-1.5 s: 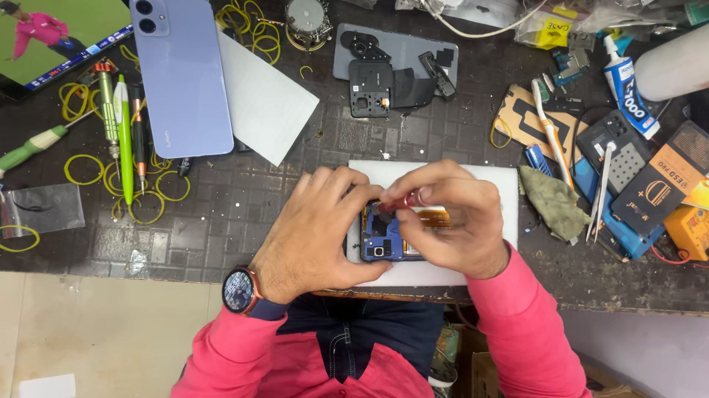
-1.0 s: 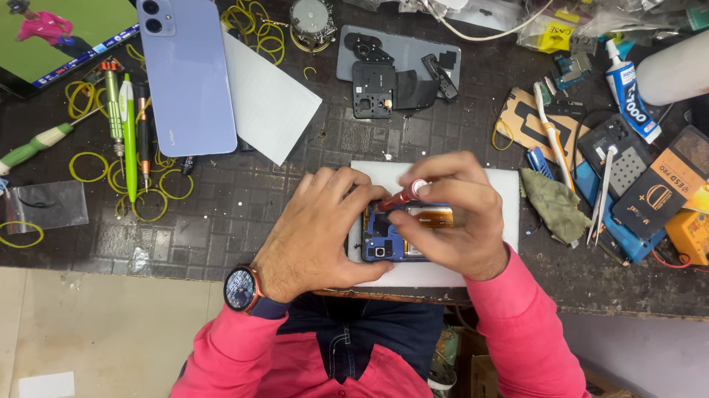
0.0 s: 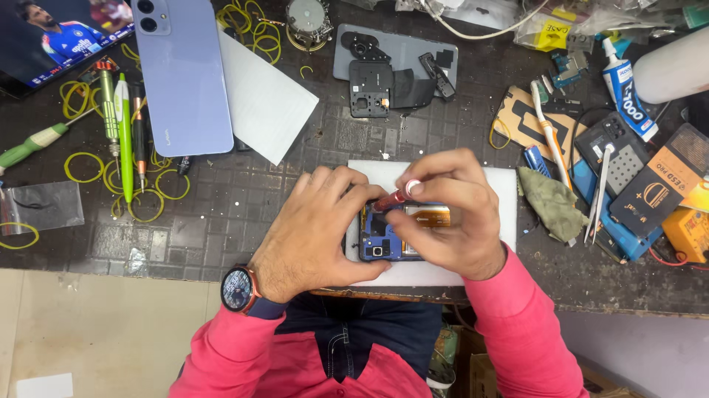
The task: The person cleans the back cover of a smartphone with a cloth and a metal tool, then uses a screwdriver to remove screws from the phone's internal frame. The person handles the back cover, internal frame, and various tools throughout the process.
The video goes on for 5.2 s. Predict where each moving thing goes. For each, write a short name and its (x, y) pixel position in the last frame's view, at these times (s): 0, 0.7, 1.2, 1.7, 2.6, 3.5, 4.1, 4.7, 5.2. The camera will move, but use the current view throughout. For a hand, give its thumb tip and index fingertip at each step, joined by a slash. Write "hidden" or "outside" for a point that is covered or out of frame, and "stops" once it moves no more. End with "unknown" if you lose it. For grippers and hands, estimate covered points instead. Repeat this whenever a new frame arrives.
right hand: (392, 209)/(419, 187) (387, 222)/(422, 191) (394, 210)/(428, 188) (400, 210)/(425, 198) (394, 214)/(434, 193) (397, 209)/(432, 188) (388, 219)/(418, 196) (388, 221)/(425, 198) (391, 206)/(420, 187)

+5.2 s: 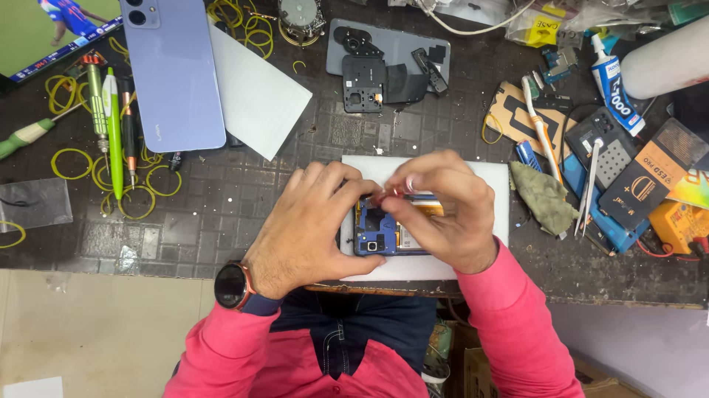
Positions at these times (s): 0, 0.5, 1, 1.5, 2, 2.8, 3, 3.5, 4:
red precision screwdriver: (393, 191) (392, 189) (387, 193) (413, 183) (402, 204) (392, 206) (392, 206) (386, 218) (384, 223)
left hand: (378, 261)/(373, 192) (379, 262)/(377, 187) (376, 264)/(369, 191) (371, 212)/(358, 204) (341, 178)/(326, 185) (335, 182)/(318, 185) (336, 186)/(321, 189) (350, 192)/(329, 188) (358, 199)/(332, 189)
right hand: (387, 198)/(416, 178) (393, 199)/(421, 169) (383, 207)/(407, 177) (401, 193)/(451, 160) (396, 210)/(441, 175) (382, 217)/(415, 183) (383, 215)/(415, 184) (377, 228)/(405, 198) (380, 231)/(401, 211)

